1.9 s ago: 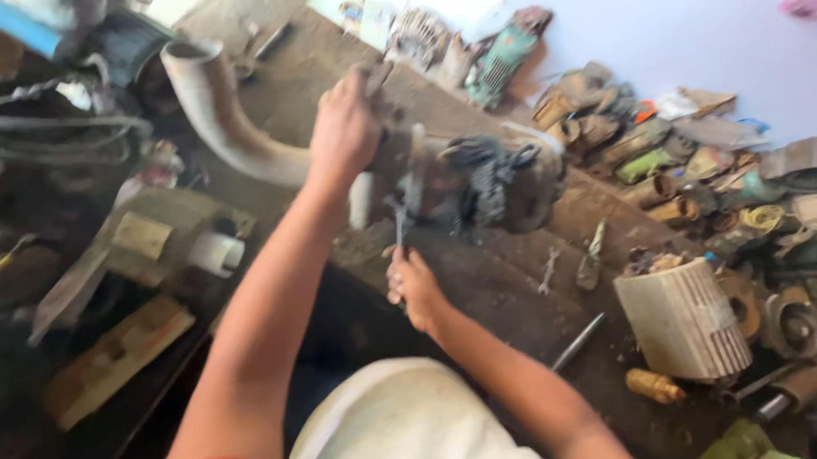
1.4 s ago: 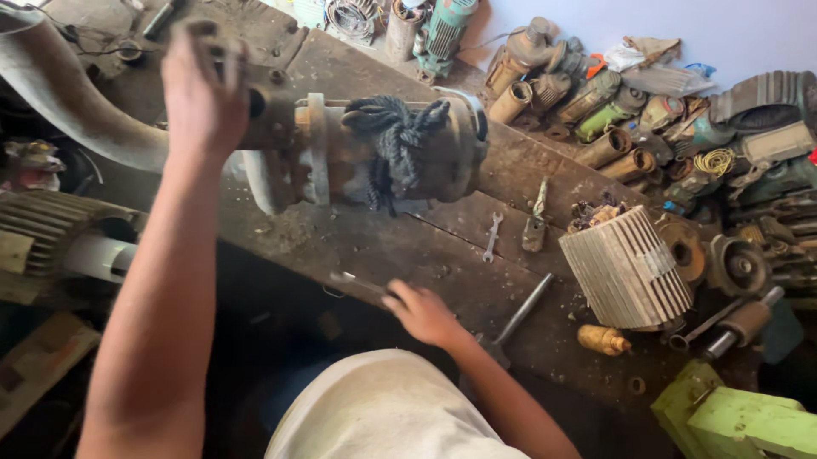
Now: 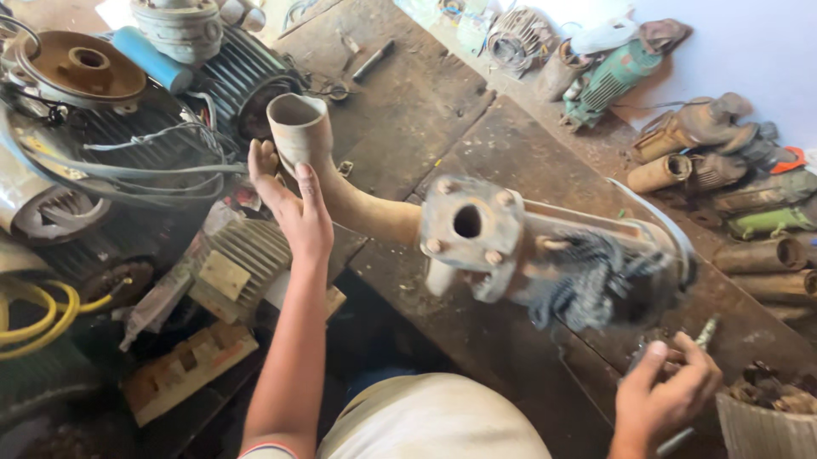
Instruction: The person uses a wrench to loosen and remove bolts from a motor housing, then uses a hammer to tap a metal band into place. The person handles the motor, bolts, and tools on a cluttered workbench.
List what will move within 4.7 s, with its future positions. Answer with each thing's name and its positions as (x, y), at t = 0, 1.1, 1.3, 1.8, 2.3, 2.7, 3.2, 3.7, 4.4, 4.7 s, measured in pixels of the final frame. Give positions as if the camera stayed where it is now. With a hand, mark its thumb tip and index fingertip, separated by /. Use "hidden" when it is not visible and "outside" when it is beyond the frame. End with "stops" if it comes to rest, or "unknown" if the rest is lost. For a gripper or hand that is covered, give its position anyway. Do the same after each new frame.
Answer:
rusty pump motor with curved pipe and tied rope: (543, 255) (481, 220) (507, 213) stops
small square metal gland plate: hidden hidden hidden (353, 173) (384, 171) (513, 327) (605, 427) (698, 440) (637, 380) (689, 404)
small round gland plug: hidden hidden hidden hidden (382, 173) (500, 326) (576, 412) (615, 413) (613, 433) (627, 422)
left hand: (301, 163)/(252, 142) (460, 26)/(448, 33) (430, 23)/(419, 23) (359, 165)/(342, 159) (385, 186)/(385, 172) (491, 328)/(506, 309) (562, 407)/(576, 397) (604, 420)/(614, 401) (608, 446)/(603, 412) (625, 438)/(623, 409)
right hand: (656, 343)/(676, 343) (565, 326)/(583, 301) (615, 337)/(620, 313) (632, 395)/(623, 376) (589, 398)/(589, 384) (493, 356)/(530, 341) (569, 418)/(615, 411) (663, 433)/(680, 428) (621, 371)/(630, 359) (619, 433)/(617, 400)

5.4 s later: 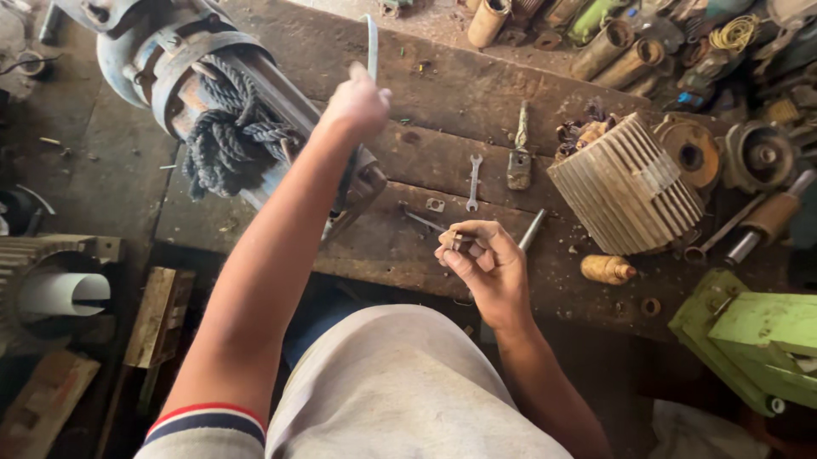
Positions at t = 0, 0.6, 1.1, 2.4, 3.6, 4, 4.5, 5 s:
flat grey power cable: (371, 70) (271, 110) (307, 152) (344, 145) (316, 161) (363, 144) (279, 182) (322, 155)
small round gland plug: (460, 241) (402, 231) (345, 226) hidden hidden hidden (349, 238) (336, 237)
left hand: (382, 90)/(353, 75) (278, 116)/(300, 119) (313, 177)/(320, 161) (339, 220)/(330, 194) (315, 236)/(309, 210) (363, 217)/(359, 187) (292, 252)/(290, 220) (316, 202)/(314, 164)
right hand: (448, 254)/(454, 230) (403, 244)/(402, 217) (349, 235)/(342, 213) (348, 252)/(355, 235) (353, 253)/(365, 232) (374, 251)/(393, 252) (361, 246)/(355, 230) (346, 244)/(343, 228)

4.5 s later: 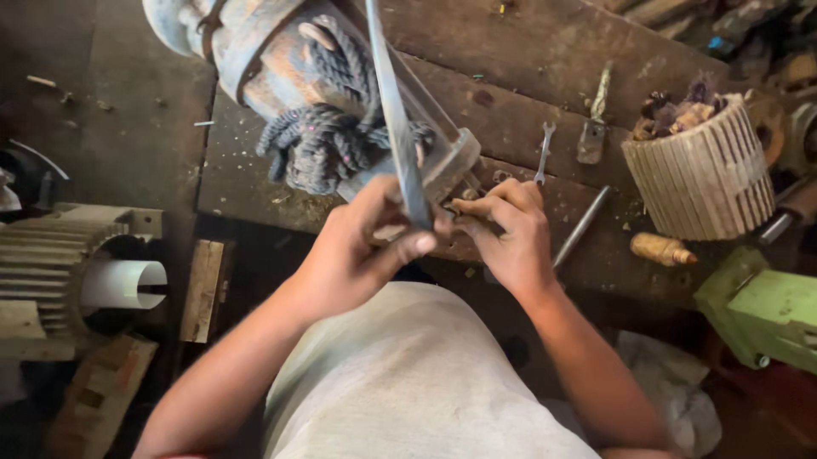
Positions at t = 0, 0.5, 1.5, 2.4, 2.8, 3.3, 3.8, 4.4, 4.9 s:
metal-handled hammer: (577, 233) (577, 233) (577, 233) (577, 233) (577, 233) (577, 233) (577, 233) (577, 233) (559, 225)
flat grey power cable: (402, 147) (456, 115) (425, 109) (431, 106) (425, 99) (403, 18) (381, 74) (345, 86) (342, 69)
small round gland plug: (452, 210) (447, 212) (398, 207) (394, 217) (388, 215) hidden hidden (427, 161) (431, 158)
left hand: (432, 240)/(431, 201) (444, 174)/(448, 126) (403, 215)/(365, 199) (409, 224)/(374, 212) (389, 222)/(359, 204) (479, 134)/(450, 118) (411, 189)/(412, 156) (395, 197)/(406, 169) (389, 188)/(402, 162)
right hand: (462, 219)/(463, 203) (454, 220)/(457, 202) (418, 213)/(415, 192) (420, 225)/(403, 208) (421, 220)/(410, 207) (418, 209)/(411, 199) (414, 184)/(446, 156) (416, 184)/(433, 167) (545, 217)/(539, 201)

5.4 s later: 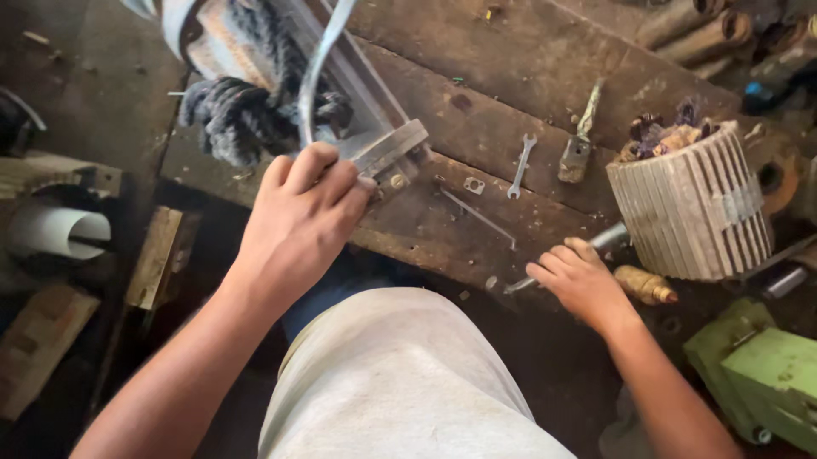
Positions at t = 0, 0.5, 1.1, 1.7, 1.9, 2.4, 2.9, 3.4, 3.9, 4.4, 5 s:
rusty pump motor with curved pipe and tied rope: (262, 54) (262, 54) (262, 54) (262, 54) (262, 54) (262, 54) (262, 54) (262, 54) (262, 54) (262, 54) (324, 64)
metal-handled hammer: (574, 258) (578, 205) (448, 184) (517, 175) (448, 191) (510, 168) (542, 160) (580, 156) (567, 183) (579, 221) (616, 283)
flat grey power cable: (308, 96) (322, 100) (321, 90) (318, 93) (319, 94) (318, 90) (317, 91) (320, 82) (317, 74) (348, 91) (377, 90)
left hand: (355, 215)/(365, 188) (364, 220)/(365, 202) (364, 217)/(361, 200) (365, 211)/(365, 187) (366, 212)/(362, 192) (369, 207)/(366, 186) (368, 205)/(365, 182) (363, 204)/(371, 169) (362, 210)/(361, 159) (306, 241)/(278, 218) (379, 154)/(373, 144)
right hand: (549, 279)/(535, 266) (592, 218)/(565, 195) (497, 214)/(451, 158) (515, 228)/(483, 154) (501, 212)/(456, 151) (570, 202)/(506, 158) (603, 182)/(524, 149) (658, 183)/(559, 149) (573, 194)/(547, 165) (563, 214)/(581, 208) (499, 146)/(488, 140)

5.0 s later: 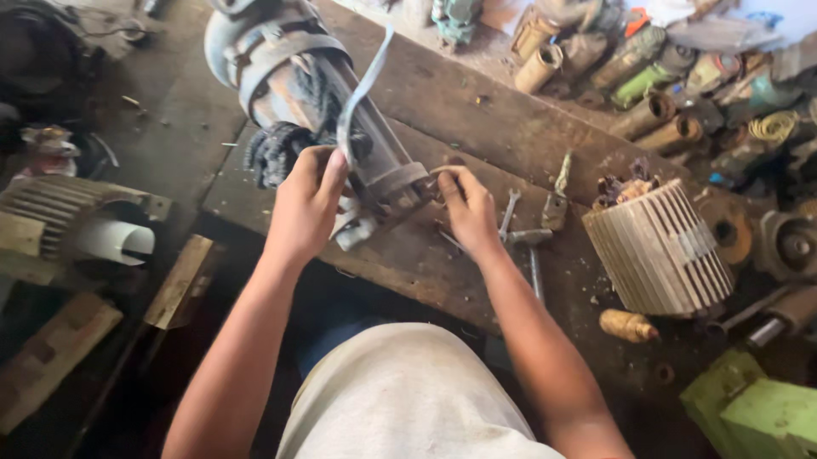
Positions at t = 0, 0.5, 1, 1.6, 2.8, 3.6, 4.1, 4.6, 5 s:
rusty pump motor with curved pipe and tied rope: (313, 105) (273, 120) stops
flat grey power cable: (346, 121) (423, 124) (160, 78) (328, 226) (301, 239) (343, 235) (293, 209) (305, 200) (269, 230)
left hand: (340, 159)/(340, 159) (386, 194)/(381, 175) outside (253, 347)/(261, 335) (283, 366)/(292, 345) (277, 425)/(289, 399) (278, 308)/(290, 315) (272, 238)/(292, 287) (192, 170)/(284, 199)
right hand: (444, 177)/(439, 176) (438, 48)/(410, 62) (187, 172)/(198, 132) outside/(300, 46) (368, 239)/(261, 267) (389, 72)/(323, 111) (357, 162)/(348, 205) (286, 338)/(277, 315) (283, 297)/(264, 326)

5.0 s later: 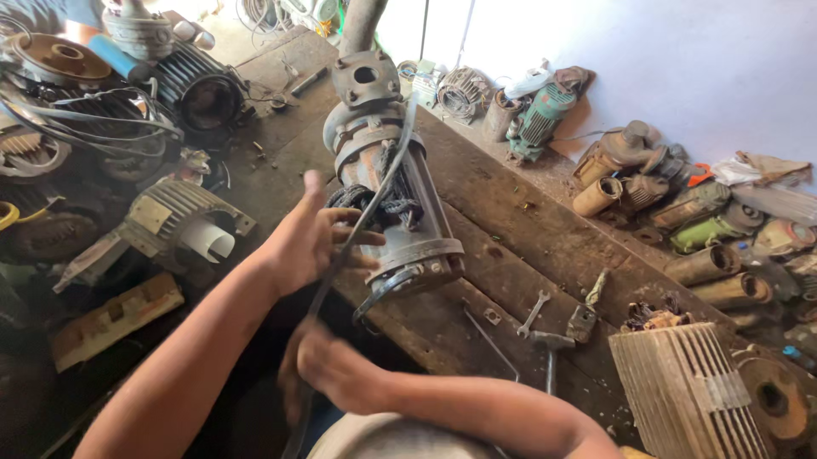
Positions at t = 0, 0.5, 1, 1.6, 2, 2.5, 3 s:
flat grey power cable: (351, 242) (354, 227) (361, 229) (332, 250) (361, 229) (355, 231) (351, 232)
left hand: (321, 184)/(368, 226) (295, 192)/(349, 224) (316, 204)/(369, 238) (322, 165)/(377, 215) (298, 205)/(358, 245) (313, 206)/(366, 245) (314, 197)/(375, 234)
right hand: (345, 289)/(323, 308) (377, 228)/(375, 240) (359, 255)/(345, 282) (326, 341)/(301, 356) (361, 276)/(320, 301) (364, 274)/(323, 305) (325, 315)/(315, 338)

